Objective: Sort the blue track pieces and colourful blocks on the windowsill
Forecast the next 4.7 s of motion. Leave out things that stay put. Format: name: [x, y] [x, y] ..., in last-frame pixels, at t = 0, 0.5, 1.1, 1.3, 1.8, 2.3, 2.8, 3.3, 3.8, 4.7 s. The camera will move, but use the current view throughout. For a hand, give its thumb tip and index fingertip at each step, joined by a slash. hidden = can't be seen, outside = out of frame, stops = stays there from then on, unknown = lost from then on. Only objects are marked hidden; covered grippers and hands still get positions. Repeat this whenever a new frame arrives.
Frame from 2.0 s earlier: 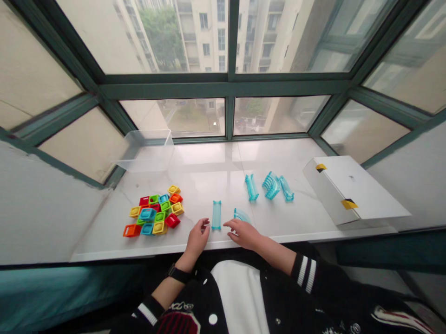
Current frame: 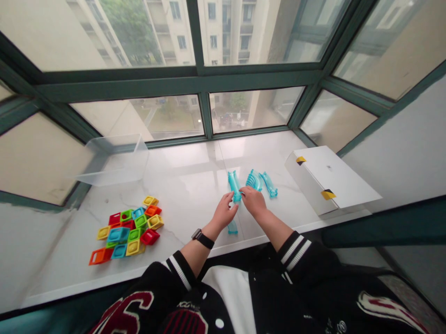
curved blue track piece: [233, 226] [233, 226] [233, 226] [233, 226] [233, 226] [233, 226] [228, 225] [227, 225] [226, 217] [260, 179]
left hand: [237, 205]/[236, 192] [237, 206]/[236, 192] [237, 208]/[235, 192] [236, 208]/[233, 193] [228, 209]/[225, 195] [194, 232]/[193, 228] [199, 231]/[200, 244] [202, 233]/[202, 249] [222, 236]/[226, 228] [259, 202]/[260, 190]
right hand: [243, 193]/[239, 191] [242, 194]/[239, 192] [244, 197]/[240, 188] [244, 199]/[241, 188] [245, 204]/[244, 192] [244, 232]/[238, 222] [240, 237]/[233, 228] [239, 235]/[233, 234] [237, 230]/[233, 229] [266, 191]/[263, 188]

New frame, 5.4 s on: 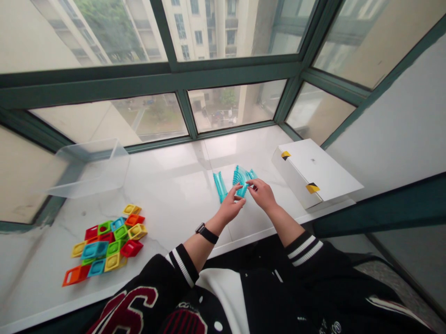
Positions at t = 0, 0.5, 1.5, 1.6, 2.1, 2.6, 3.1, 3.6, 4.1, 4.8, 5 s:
left hand: [246, 200]/[244, 186] [245, 200]/[243, 187] [244, 201]/[243, 187] [244, 201]/[243, 187] [214, 205]/[216, 199] [180, 245]/[180, 234] stops
right hand: [250, 187]/[245, 184] [249, 187]/[245, 184] [249, 188]/[245, 184] [248, 188]/[244, 184] [253, 195]/[251, 191] [245, 207]/[242, 199] [244, 206]/[241, 198] [244, 206]/[241, 199] [231, 211]/[226, 203] [260, 207]/[257, 201] [262, 204]/[260, 197]

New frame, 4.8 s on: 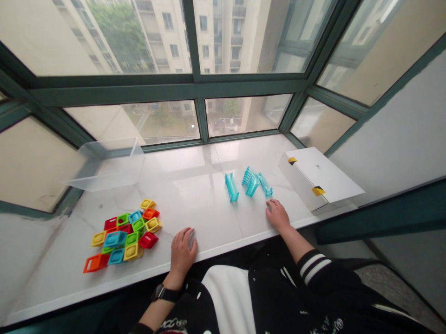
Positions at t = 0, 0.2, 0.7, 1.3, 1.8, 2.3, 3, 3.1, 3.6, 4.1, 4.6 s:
cluster of colourful blocks: [125, 236] [125, 236] [125, 236] [128, 233] [131, 233] [157, 228] [191, 228] [195, 230] [193, 231] stops
yellow square block: [153, 225] [153, 225] [153, 225] [154, 225] [158, 224] [181, 226] [211, 232] [215, 235] [216, 235] [219, 236] [236, 224]
left hand: [193, 239]/[194, 230] [193, 239]/[194, 230] [193, 239]/[194, 230] [125, 235]/[93, 231] [133, 237]/[101, 235] [158, 234]/[133, 224] [189, 234]/[174, 218] [192, 236]/[178, 219] [203, 246]/[201, 229] [220, 248]/[219, 224] [219, 246]/[218, 229]
right hand: [268, 208]/[265, 202] [270, 205]/[267, 198] [267, 207]/[265, 201] [266, 215]/[263, 211] [266, 216]/[263, 211] [266, 216]/[263, 211] [266, 216]/[263, 211] [266, 216]/[263, 211] [220, 243]/[214, 231] [221, 243]/[213, 232] [239, 231]/[237, 219]

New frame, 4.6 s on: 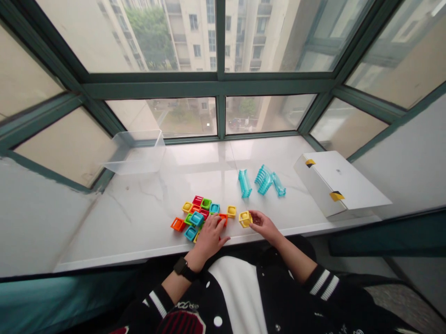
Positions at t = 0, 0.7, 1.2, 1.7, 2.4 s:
yellow square block: [245, 219] [240, 220] [240, 220] [256, 209] [249, 206]
left hand: [228, 237]/[228, 220] [237, 230]/[237, 216] [238, 229]/[236, 218] [227, 229]/[230, 218] [225, 229]/[229, 218]
right hand: [249, 225]/[248, 213] [243, 228]/[240, 215] [240, 228]/[239, 211] [251, 214]/[257, 204] [246, 211]/[251, 202]

